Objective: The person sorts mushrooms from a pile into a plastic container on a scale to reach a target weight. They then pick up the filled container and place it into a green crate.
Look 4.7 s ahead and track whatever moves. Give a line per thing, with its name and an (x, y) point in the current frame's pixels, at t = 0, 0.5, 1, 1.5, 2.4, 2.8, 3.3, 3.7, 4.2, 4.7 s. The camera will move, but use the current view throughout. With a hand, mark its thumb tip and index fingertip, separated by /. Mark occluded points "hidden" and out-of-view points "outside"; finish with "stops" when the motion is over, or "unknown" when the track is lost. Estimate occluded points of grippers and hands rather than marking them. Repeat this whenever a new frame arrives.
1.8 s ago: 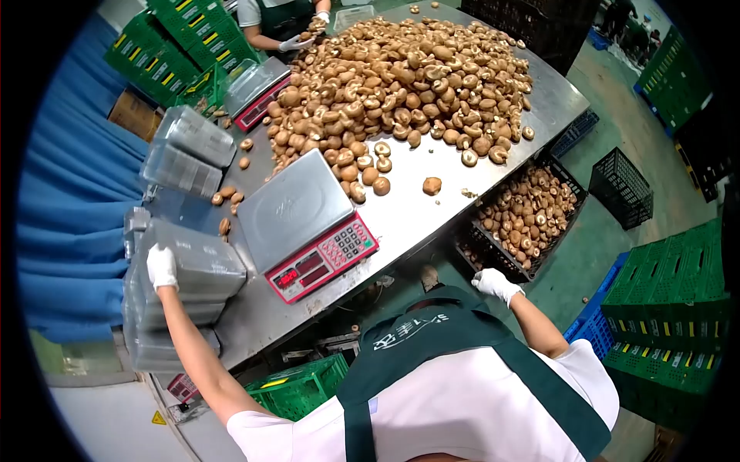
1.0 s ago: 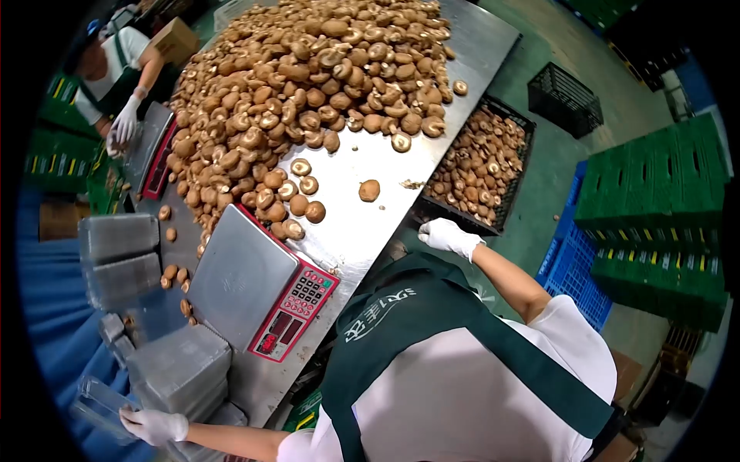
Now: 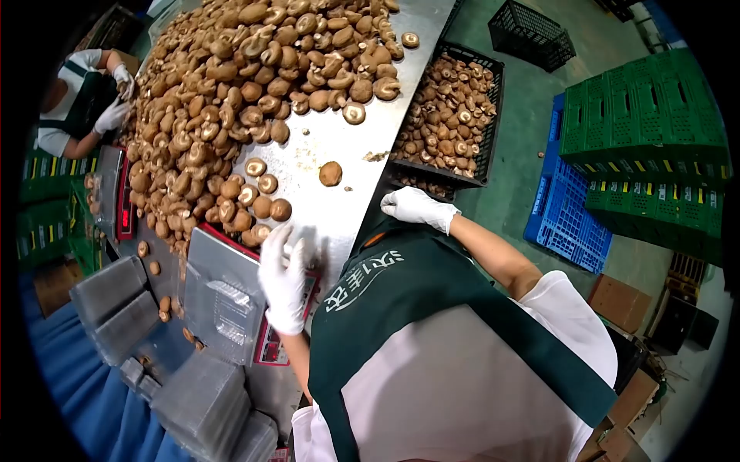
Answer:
round brown mushroom: (331, 173) (328, 177) (326, 178) (327, 175) (330, 170) (330, 172) (330, 170) (305, 173) (311, 171) (300, 200)
large brown mushroom: hidden hidden hidden (460, 147) (444, 90) (433, 88) hidden hidden hidden hidden
mushroom stem scraps: (375, 156) (375, 156) (375, 156) (375, 156) (375, 156) (375, 156) (375, 156) (361, 163) hidden hidden
left hand: (298, 245)/(288, 227) (342, 174)/(322, 155) (339, 174)/(322, 155) unknown
right hand: (384, 210)/(384, 207) (430, 162)/(428, 160) (462, 155)/(467, 157) (454, 146)/(465, 147) (449, 88)/(437, 81) (438, 89)/(416, 86) (451, 103)/(448, 98) (369, 199)/(347, 182) (457, 119)/(460, 111) (291, 159)/(285, 152)

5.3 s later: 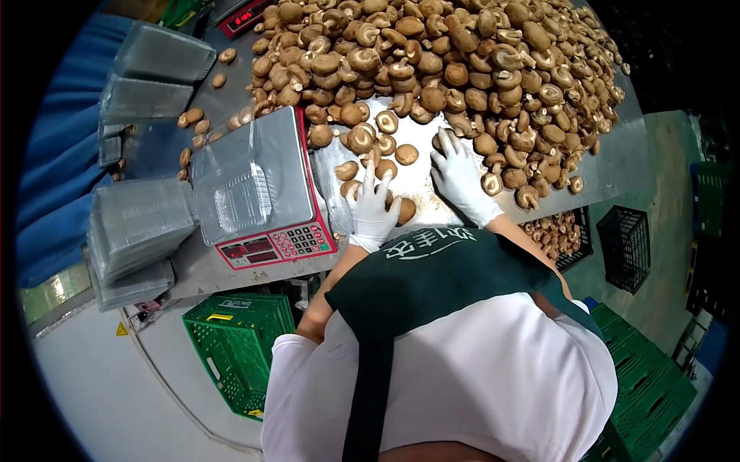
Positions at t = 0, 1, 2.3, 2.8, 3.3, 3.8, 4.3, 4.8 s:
handful of brown mushrooms: (442, 143) (401, 134) (444, 166) (448, 166) (443, 164) (448, 178) (444, 183) (453, 188)
left hand: (397, 199)/(387, 173) (380, 182)/(370, 172) (380, 197)/(377, 177) (359, 164)/(339, 146) (370, 171)/(358, 158) (392, 144)/(385, 124) (350, 142)/(370, 147) (378, 155)/(374, 125)
right hand: (435, 168)/(434, 152) (394, 140)/(394, 128) (450, 138)/(426, 141) (460, 143)/(432, 149) (436, 150)/(413, 141) (456, 166)/(426, 155) (444, 165)/(428, 165) (454, 172)/(440, 170)

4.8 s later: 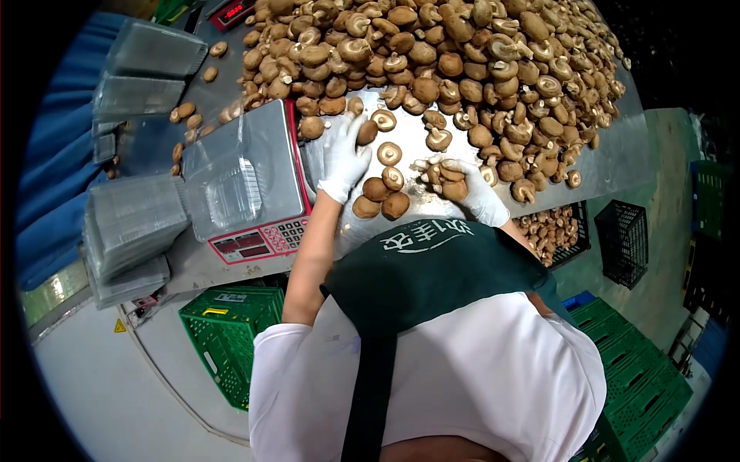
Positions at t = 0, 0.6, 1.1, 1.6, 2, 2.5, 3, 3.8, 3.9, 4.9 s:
handful of brown mushrooms: (446, 180) (450, 191) (442, 191) (435, 189) (428, 192) (439, 187) (439, 184) (441, 178) (452, 181) hidden
left hand: (369, 147)/(365, 116) (344, 177)/(339, 161) (374, 158)/(366, 140) (364, 155)/(377, 149) (360, 169)/(350, 144) (356, 170)/(354, 160) (392, 147)/(384, 137) (412, 173)/(417, 170) (419, 177)/(425, 169) (411, 134)/(413, 115)
right hand: (448, 164)/(432, 162) (453, 179)/(436, 176) (438, 182)/(416, 173) (433, 184)/(407, 161) (419, 196)/(398, 180) (435, 180)/(419, 163) (436, 181)/(417, 158) (439, 185)/(430, 155) (454, 189)/(446, 160) (490, 147)/(492, 136)

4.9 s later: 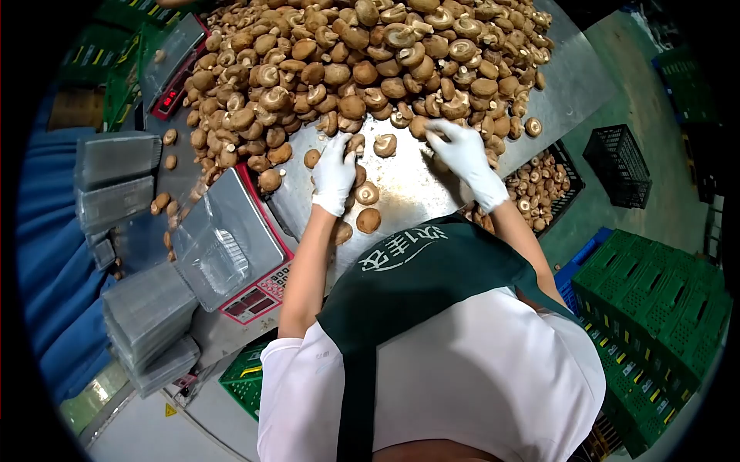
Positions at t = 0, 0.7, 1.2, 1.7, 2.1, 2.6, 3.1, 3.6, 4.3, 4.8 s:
small handful of brown mushrooms: (423, 128) (426, 186) (527, 168) hidden hidden hidden hidden hidden hidden hidden
handful of brown mushrooms: hidden hidden hidden hidden (359, 150) (363, 131) (343, 132) (393, 135) (407, 165) (426, 172)
left hand: (353, 153)/(348, 135) (409, 178)/(409, 158) (357, 128)/(348, 97) (342, 197)/(337, 189) (340, 154)/(317, 127) (332, 197)/(313, 175) (325, 178)/(309, 162) (333, 117)/(329, 100) (369, 160)/(362, 141) (389, 175)/(372, 151)
right hand: (427, 134)/(426, 122) (408, 172)/(397, 169) (515, 169)/(515, 160) (417, 157)/(413, 140) (366, 163)/(362, 134) (366, 143)/(359, 135) (346, 136)/(346, 120) (407, 124)/(393, 120) (428, 152)/(398, 155) (446, 153)/(412, 154)

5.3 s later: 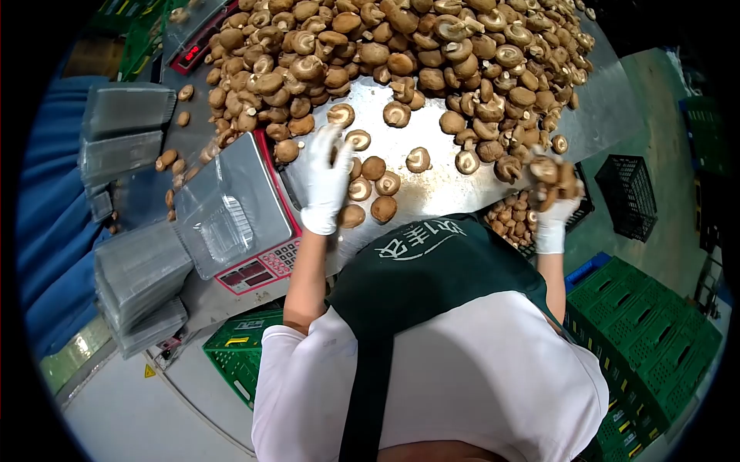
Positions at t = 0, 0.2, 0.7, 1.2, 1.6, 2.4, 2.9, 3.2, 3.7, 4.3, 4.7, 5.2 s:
handful of brown mushrooms: (554, 180) (585, 193) hidden hidden hidden hidden hidden hidden hidden hidden hidden hidden
brown mushroom: hidden hidden hidden hidden hidden hidden (353, 150) (459, 136) (531, 144) hidden hidden hidden
small handful of brown mushrooms: hidden hidden hidden hidden hidden hidden hidden hidden hidden (384, 94) (396, 120) (438, 185)
left hand: (351, 147)/(342, 127) (327, 151)/(314, 137) (331, 134)/(321, 121) (396, 182)/(396, 156) (373, 220)/(335, 168) (351, 156)/(328, 133) (329, 142)/(327, 134) (352, 125)/(331, 109) (395, 145)/(388, 117) (364, 190)/(355, 170) (354, 176)/(352, 143) (367, 157)/(373, 165)
right hand: (577, 180)/(557, 160) (605, 194)/(596, 184) (545, 147)/(536, 142) (442, 168)/(430, 163) (532, 177)/(541, 159) (371, 173)/(372, 122) (355, 164)/(351, 140) (458, 149)/(456, 124) (524, 154)/(531, 139) (392, 96)/(383, 87) (401, 125)/(394, 111) (430, 177)/(423, 170)

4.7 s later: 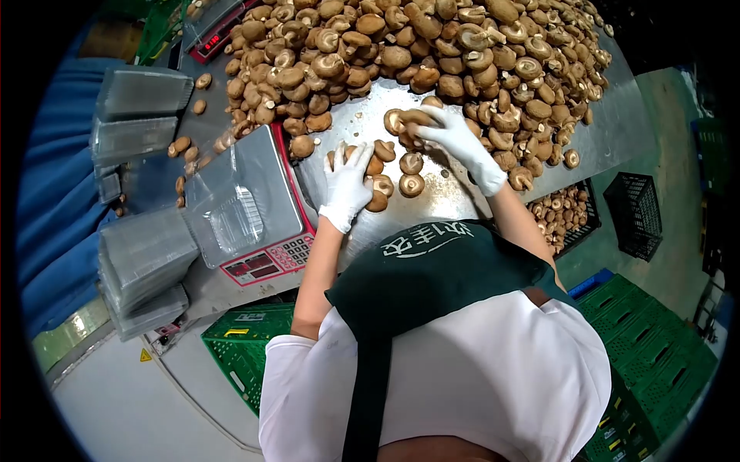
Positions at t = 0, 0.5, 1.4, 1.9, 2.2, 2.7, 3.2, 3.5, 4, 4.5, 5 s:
round brown mushroom: (376, 201) (376, 201) (376, 201) (382, 205) (379, 191) (389, 189) hidden hidden hidden hidden hidden
small handful of brown mushrooms: (414, 124) (451, 190) hidden hidden hidden hidden hidden hidden hidden hidden hidden
double handful of brown mushrooms: hidden hidden (387, 169) (381, 166) (376, 158) (381, 157) (377, 143) (368, 142) (349, 153) (206, 214) (209, 235)
left hand: (368, 176)/(369, 143) (383, 159)/(388, 167) (350, 158)/(317, 142) (388, 221)/(349, 168) (381, 198)/(341, 156) (381, 195)/(365, 144) (387, 169)/(353, 130) (380, 169)/(350, 134) (365, 193)/(328, 138) (234, 250)/(183, 216) (207, 253)/(181, 230)
right hand: (418, 129)/(412, 114) (444, 182)/(438, 175) (506, 182)/(515, 155) (407, 164)/(408, 107) (407, 154)/(391, 102) (393, 175)/(381, 115) (390, 145)/(370, 111) (378, 149)/(365, 121) (363, 161)/(354, 120) (213, 236)/(191, 189) (224, 249)/(207, 223)

